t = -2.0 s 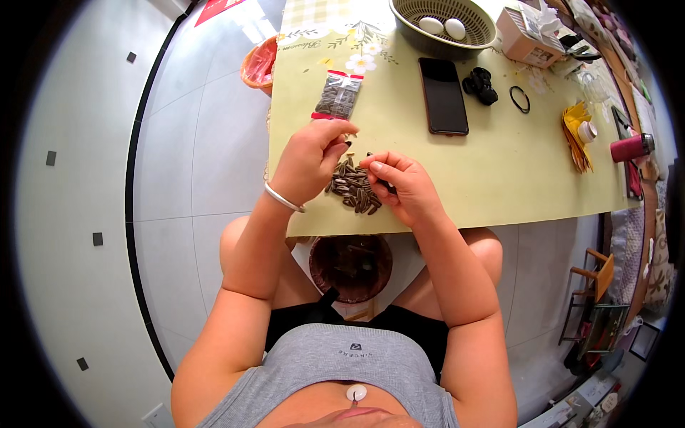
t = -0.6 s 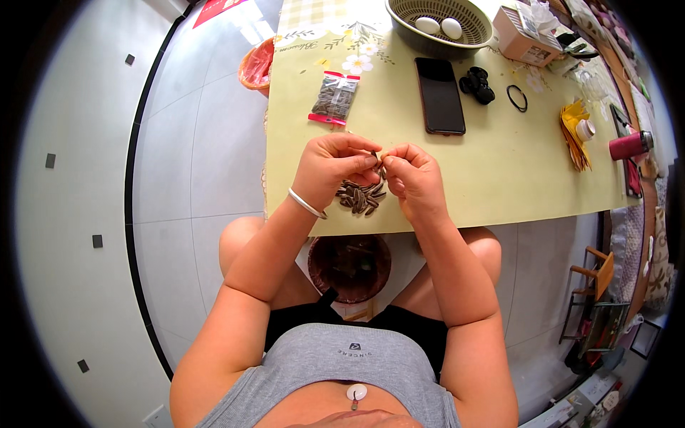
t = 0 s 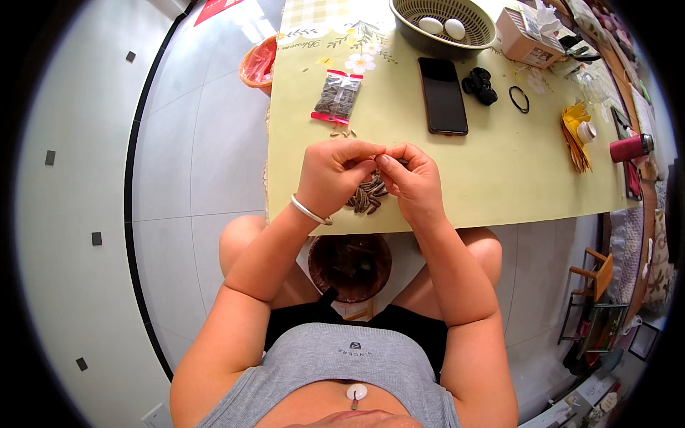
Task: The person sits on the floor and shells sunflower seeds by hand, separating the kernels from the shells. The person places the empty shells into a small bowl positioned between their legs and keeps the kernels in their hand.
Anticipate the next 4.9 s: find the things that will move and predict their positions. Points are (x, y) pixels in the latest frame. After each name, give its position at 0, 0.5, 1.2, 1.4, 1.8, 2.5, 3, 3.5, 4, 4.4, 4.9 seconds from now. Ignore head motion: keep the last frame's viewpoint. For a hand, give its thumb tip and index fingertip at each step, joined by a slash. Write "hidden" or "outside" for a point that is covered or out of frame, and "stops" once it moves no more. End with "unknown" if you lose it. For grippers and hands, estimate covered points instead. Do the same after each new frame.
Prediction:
handful of empty sunflower shells: (401, 165) (394, 177) (405, 176) (399, 177) (394, 172) (402, 167) (401, 169) (399, 171) (397, 173) (403, 168) (407, 172)
sunflower seed: hidden hidden hidden (348, 165) (372, 156) (382, 159) (377, 160) hidden hidden hidden hidden
left hand: (374, 163)/(378, 151) (369, 153)/(369, 147) (331, 149)/(333, 142) (343, 167)/(349, 159) (364, 156)/(367, 150) (375, 167)/(381, 156) (376, 168)/(378, 155) (362, 147)/(361, 141) (341, 136)/(348, 125) (362, 146)/(368, 136) (369, 151)/(371, 149)
right hand: (382, 154)/(381, 158) (390, 154)/(384, 157) (400, 148)/(387, 153) (392, 150)/(381, 152) (376, 158)/(375, 160) (382, 163)/(381, 163) (384, 161)/(384, 162) (389, 157)/(387, 157) (396, 154)/(384, 154) (406, 143)/(390, 150) (401, 144)/(393, 145)

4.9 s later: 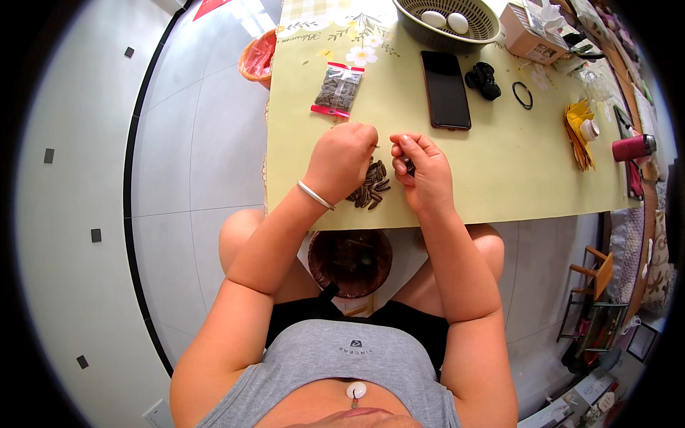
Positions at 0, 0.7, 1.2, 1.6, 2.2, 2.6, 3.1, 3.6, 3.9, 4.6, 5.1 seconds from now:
handful of empty sunflower shells: (409, 166) (403, 160) (398, 161) (402, 164) (406, 168) (393, 169) (404, 166) (393, 173) (407, 158) stops
left hand: (370, 145)/(372, 143) (377, 160)/(382, 149) (373, 161)/(380, 152) (376, 159)/(381, 146) (344, 132)/(343, 125) (359, 145)/(366, 128) (346, 155)/(351, 153) (369, 145)/(378, 135) (376, 153)/(381, 146) (373, 157)/(378, 146) (374, 159)/(381, 148)
right hand: (403, 137)/(395, 138) (382, 151)/(382, 155) (378, 152)/(379, 157) (388, 152)/(389, 153) (398, 146)/(393, 143) (391, 144)/(377, 149) (400, 141)/(389, 145) (380, 150)/(376, 152) (386, 149)/(384, 149) (381, 154)/(382, 156) (383, 153)/(384, 157)

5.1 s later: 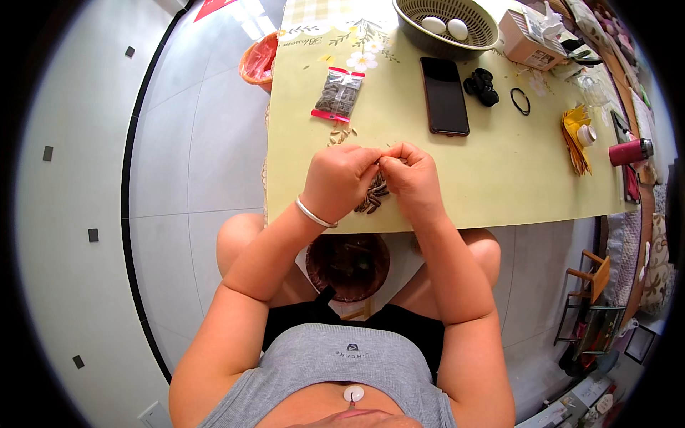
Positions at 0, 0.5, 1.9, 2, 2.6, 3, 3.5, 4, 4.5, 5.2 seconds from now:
sunflower seed: hidden hidden hidden hidden (370, 147) (382, 150) (384, 154) (377, 153) (380, 155) hidden
left hand: (373, 163)/(380, 153) (375, 156)/(377, 147) (358, 158)/(360, 148) (361, 162)/(364, 152) (369, 153)/(373, 142) (373, 153)/(378, 147) (375, 163)/(380, 148) (374, 156)/(376, 147) (372, 155)/(374, 152) (344, 137)/(351, 129)
right hand: (381, 158)/(383, 162) (387, 155)/(387, 154) (404, 146)/(396, 147) (406, 144)/(398, 147) (394, 146)/(388, 144) (385, 153)/(384, 153) (382, 157)/(383, 158) (384, 155)/(382, 155) (383, 158)/(383, 158) (392, 151)/(384, 155)

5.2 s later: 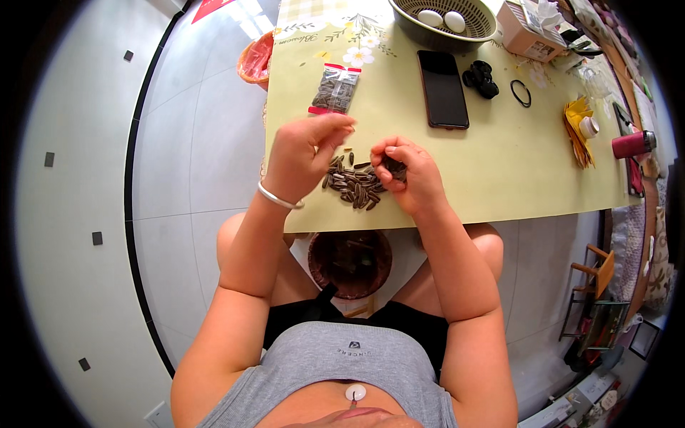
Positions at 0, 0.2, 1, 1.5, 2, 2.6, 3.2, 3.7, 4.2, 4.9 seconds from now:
left hand: (341, 133)/(348, 125) (338, 145)/(340, 136) (353, 143)/(348, 139) (365, 154)/(364, 154) (336, 164)/(334, 160) (363, 152)/(366, 144) (372, 157)/(381, 145) (373, 159)/(383, 142) (371, 151)/(374, 143) (374, 153)/(375, 147)
right hand: (391, 146)/(382, 151) (388, 139)/(377, 154) (396, 137)/(388, 147) (389, 137)/(375, 151) (387, 142)/(377, 153) (376, 149)/(375, 152) (379, 151)/(377, 154) (383, 153)/(384, 156) (385, 149)/(386, 149) (390, 141)/(378, 146)

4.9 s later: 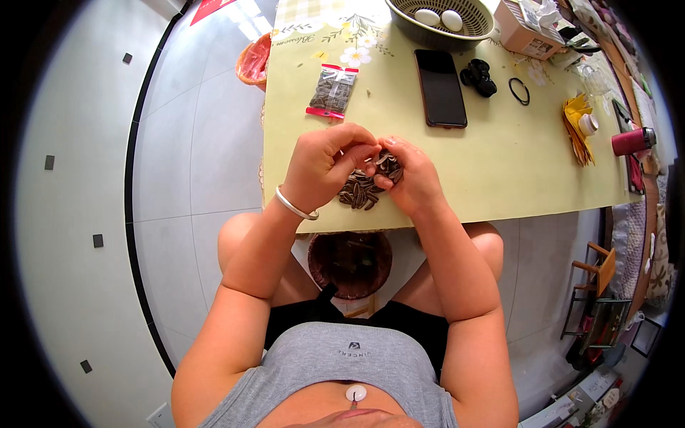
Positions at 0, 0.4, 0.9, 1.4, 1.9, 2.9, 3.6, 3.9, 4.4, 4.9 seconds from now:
handful of empty sunflower shells: (389, 167) (417, 149) (426, 144) (415, 145) (402, 160) (384, 168) (384, 164) stops
left hand: (372, 153)/(373, 147) (346, 114)/(360, 90) (328, 122)/(352, 112) (315, 161)/(310, 153) (323, 141)/(322, 135) (355, 169)/(361, 160) (357, 171)/(362, 161) (359, 166)/(363, 160) stops
right hand: (389, 140)/(376, 146) (417, 125)/(405, 129) (426, 121)/(417, 122) (417, 122)/(410, 127) (397, 136)/(390, 143) (363, 163)/(360, 164) (364, 164)/(367, 167) (365, 161)/(368, 165) (370, 162)/(373, 163) (368, 156)/(370, 160)

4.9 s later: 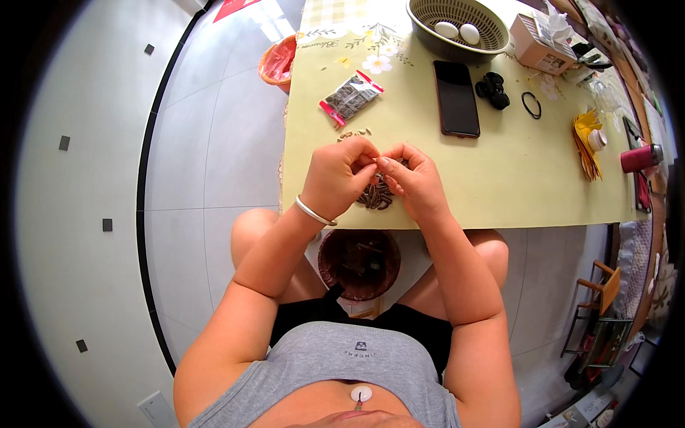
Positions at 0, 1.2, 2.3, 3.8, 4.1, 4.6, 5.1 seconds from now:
handful of empty sunflower shells: (401, 165) (403, 176) (399, 179) (410, 165) (406, 176) (397, 174) (427, 167)
sunflower seed: hidden hidden (366, 165) (382, 159) hidden hidden hidden
left hand: (375, 165)/(376, 159) (362, 139)/(360, 134) (362, 167)/(362, 163) (380, 163)/(379, 154) (378, 155)/(377, 147) (380, 157)/(380, 152) (367, 162)/(367, 155)
right hand: (383, 158)/(384, 162) (394, 156)/(395, 157) (388, 162)/(386, 161) (388, 160)/(389, 162) (399, 155)/(393, 154) (396, 151)/(385, 158) (427, 140)/(420, 152)

